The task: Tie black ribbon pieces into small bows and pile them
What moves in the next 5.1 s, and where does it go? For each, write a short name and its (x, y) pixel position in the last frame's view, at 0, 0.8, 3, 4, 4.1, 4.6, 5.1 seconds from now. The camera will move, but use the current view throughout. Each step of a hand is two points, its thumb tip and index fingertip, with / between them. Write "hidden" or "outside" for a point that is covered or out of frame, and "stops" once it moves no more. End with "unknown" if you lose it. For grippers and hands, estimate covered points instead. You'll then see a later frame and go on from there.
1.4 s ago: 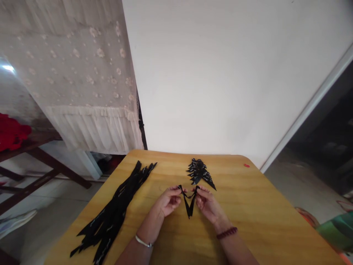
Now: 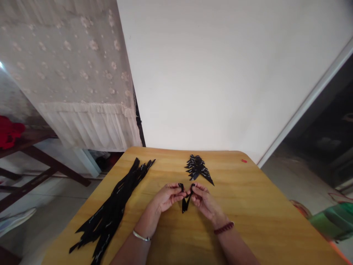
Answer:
left hand: (182, 190)/(184, 188) (187, 195)/(187, 190) (188, 191)/(186, 190) (185, 196)/(189, 195) (185, 197)/(188, 196) (187, 196)/(188, 196) (184, 188)/(187, 194)
right hand: (192, 188)/(193, 188) (189, 189)/(188, 184) (188, 188)/(189, 189) (187, 191)/(184, 193) (187, 191)/(183, 193) (186, 189)/(184, 192) (189, 190)/(190, 190)

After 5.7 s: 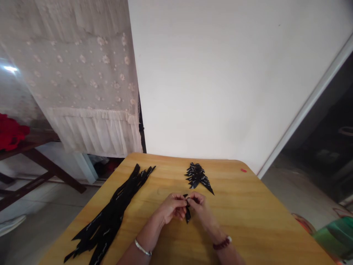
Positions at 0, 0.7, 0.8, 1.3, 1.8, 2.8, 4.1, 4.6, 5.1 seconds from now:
left hand: (188, 203)/(186, 204) (188, 203)/(188, 201) (188, 203)/(188, 200) (185, 202)/(187, 202) (186, 201)/(188, 201) (184, 204)/(187, 204) (182, 192)/(185, 197) (185, 197)/(184, 197) (184, 196)/(182, 196)

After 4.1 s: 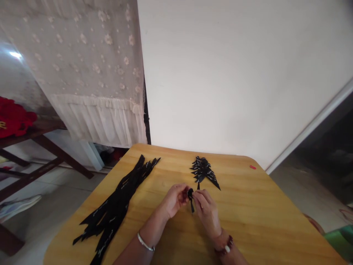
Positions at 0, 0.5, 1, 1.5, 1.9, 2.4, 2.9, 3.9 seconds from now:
right hand: (196, 197)/(189, 196) (196, 197)/(191, 196) (197, 196)/(194, 197) (196, 196)/(193, 191) (199, 188)/(201, 191) (198, 189)/(200, 192) (196, 189)/(197, 195) (198, 186)/(197, 194)

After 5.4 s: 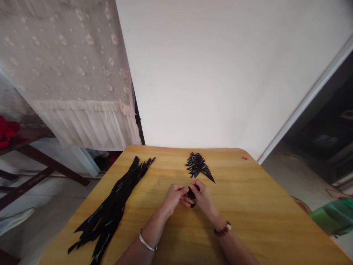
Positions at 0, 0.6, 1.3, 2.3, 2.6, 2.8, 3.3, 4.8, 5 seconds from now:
black ribbon piece: (191, 194) (186, 188) (185, 188) (190, 189) (190, 187) (191, 186) (192, 187) (190, 189) (188, 188)
left hand: (191, 187)/(191, 193) (187, 184)/(187, 188) (185, 181)/(186, 186) (189, 187)/(186, 182) (183, 180)/(186, 181) (182, 179)/(184, 181) (186, 184)/(186, 179) (189, 186)/(188, 186) (186, 184)/(186, 185)

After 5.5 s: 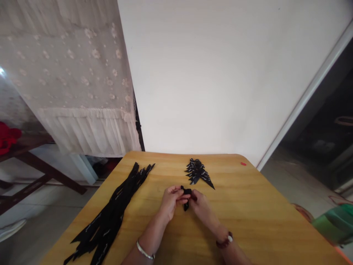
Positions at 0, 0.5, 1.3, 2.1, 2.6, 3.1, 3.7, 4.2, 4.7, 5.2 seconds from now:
black ribbon piece: (187, 194) (192, 201) (192, 207) (188, 196) (185, 194) (186, 192) (187, 193) (193, 192) stops
left hand: (185, 190)/(182, 189) (192, 198)/(191, 198) (193, 205)/(192, 206) (187, 191)/(186, 191) (183, 186)/(182, 190) (180, 183)/(183, 187) (189, 194)/(186, 196) (188, 192)/(187, 198) (190, 195)/(189, 194) (189, 191)/(187, 189)
right hand: (191, 198)/(189, 198) (191, 192)/(192, 197) (188, 194)/(190, 200) (188, 191)/(192, 197) (189, 193)/(191, 199) (191, 192)/(192, 198) (192, 189)/(190, 193) (195, 187)/(198, 194) (193, 189)/(195, 196) (190, 194)/(191, 196)

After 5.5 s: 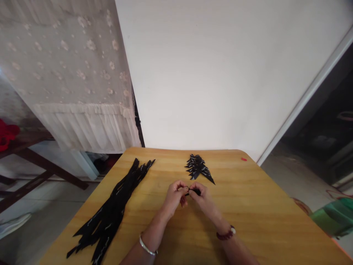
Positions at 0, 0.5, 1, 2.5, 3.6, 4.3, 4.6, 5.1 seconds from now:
black ribbon piece: (194, 191) (191, 188) (192, 189) (186, 186) (193, 199) (186, 188) stops
left hand: (190, 187)/(186, 189) (191, 191)/(190, 190) (190, 189)/(188, 190) (186, 186)/(185, 184) (194, 197)/(195, 200) (189, 187)/(188, 190) (188, 186)/(187, 189) (189, 187)/(186, 187)
right hand: (190, 190)/(191, 194) (192, 184)/(192, 189) (197, 181)/(191, 187) (193, 185)/(190, 191) (189, 189)/(191, 194) (191, 184)/(190, 195) (188, 189)/(189, 196) (190, 186)/(192, 194)

